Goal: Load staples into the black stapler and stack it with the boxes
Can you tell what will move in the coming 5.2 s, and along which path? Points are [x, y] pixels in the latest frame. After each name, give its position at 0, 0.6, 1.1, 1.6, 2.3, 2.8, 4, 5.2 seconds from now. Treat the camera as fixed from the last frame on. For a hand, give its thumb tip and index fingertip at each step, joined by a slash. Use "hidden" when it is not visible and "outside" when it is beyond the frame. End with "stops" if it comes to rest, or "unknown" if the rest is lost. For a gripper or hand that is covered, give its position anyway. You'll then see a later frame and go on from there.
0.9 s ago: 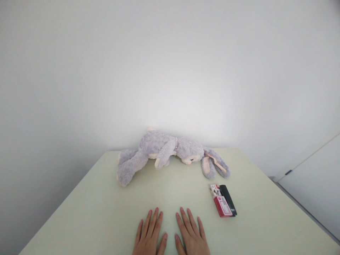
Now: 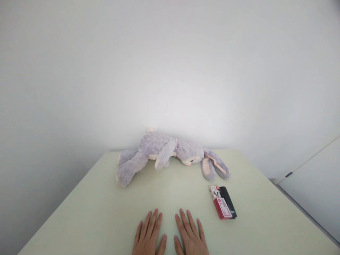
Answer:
black stapler: [228, 201] [225, 196] [204, 208] [178, 223] [183, 226] [183, 225] [185, 220] [186, 222]
small white box with stapler picture: [215, 192] [215, 192] [196, 196] [155, 204] stops
red-bordered staple box: [223, 208] [222, 207] [198, 216] [174, 223] [136, 235] [135, 223] stops
white staple box with red label: hidden hidden hidden hidden [162, 234] [164, 231] [171, 252] [171, 252]
left hand: [161, 236]/[163, 216] [204, 237]/[205, 220] [196, 210]/[197, 210] unknown
right hand: [179, 236]/[177, 216] [229, 209]/[226, 200] [207, 212]/[203, 212] [176, 222]/[181, 231] [182, 224]/[188, 232] [183, 228]/[186, 229] [212, 214]/[205, 224] [163, 224]/[162, 223]

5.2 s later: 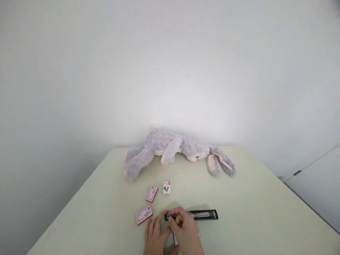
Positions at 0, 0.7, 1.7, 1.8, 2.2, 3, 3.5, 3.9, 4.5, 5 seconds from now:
black stapler: [192, 215] [191, 214] [177, 213] [177, 213] [185, 209] [188, 197] [180, 214] [140, 218] [127, 213] [127, 213]
small white box with stapler picture: [166, 187] [166, 187] [166, 187] [166, 187] [166, 187] [166, 187] [170, 201] [134, 205] [121, 201] [121, 201]
red-bordered staple box: [144, 215] [144, 215] [144, 215] [144, 215] [145, 213] hidden hidden hidden [107, 222] [107, 222]
red-bordered staple box: [152, 193] [152, 193] [152, 193] [152, 193] [152, 193] [158, 190] [161, 199] [128, 203] [114, 201] [114, 201]
white staple box with red label: [176, 239] [178, 239] [186, 235] [186, 235] [153, 224] [161, 206] [167, 217] [131, 221] [116, 222] [116, 222]
left hand: [174, 243]/[174, 224] [175, 250]/[175, 231] [184, 245]/[177, 221] [185, 243]/[178, 222] [155, 227]/[151, 217] [163, 204]/[161, 191] [168, 219]/[169, 202] [132, 222]/[133, 205] [145, 221]/[145, 205] [175, 225]/[176, 207]
right hand: [170, 216]/[170, 215] [189, 241]/[184, 241] [184, 219]/[182, 213] [184, 221]/[181, 213] [193, 214]/[189, 208] [188, 200]/[191, 198] [179, 214]/[180, 218] [139, 220]/[139, 218] [181, 221]/[179, 207] [192, 226]/[193, 208]

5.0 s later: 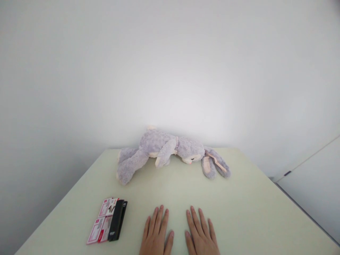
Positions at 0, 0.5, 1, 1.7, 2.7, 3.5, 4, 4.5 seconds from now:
black stapler: [117, 220] [117, 220] [117, 220] [117, 220] [117, 220] [117, 220] [115, 218] [163, 211]
right hand: [186, 231]/[187, 212] [187, 231]/[187, 212] [187, 231]/[187, 212] [187, 231]/[187, 212] [187, 231]/[187, 212] [189, 231]/[187, 212] [107, 227]/[124, 195] [171, 217]/[158, 207]

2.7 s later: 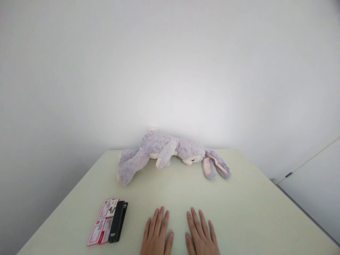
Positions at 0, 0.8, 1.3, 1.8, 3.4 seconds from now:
black stapler: [118, 221] [118, 221] [116, 219] [163, 212] [174, 206]
white staple box with red label: [106, 230] [106, 230] [106, 230] [106, 230] [181, 240]
right hand: [188, 232]/[188, 213] [190, 232]/[188, 213] [108, 228]/[125, 196] [172, 218]/[159, 208] [184, 232]/[185, 243]

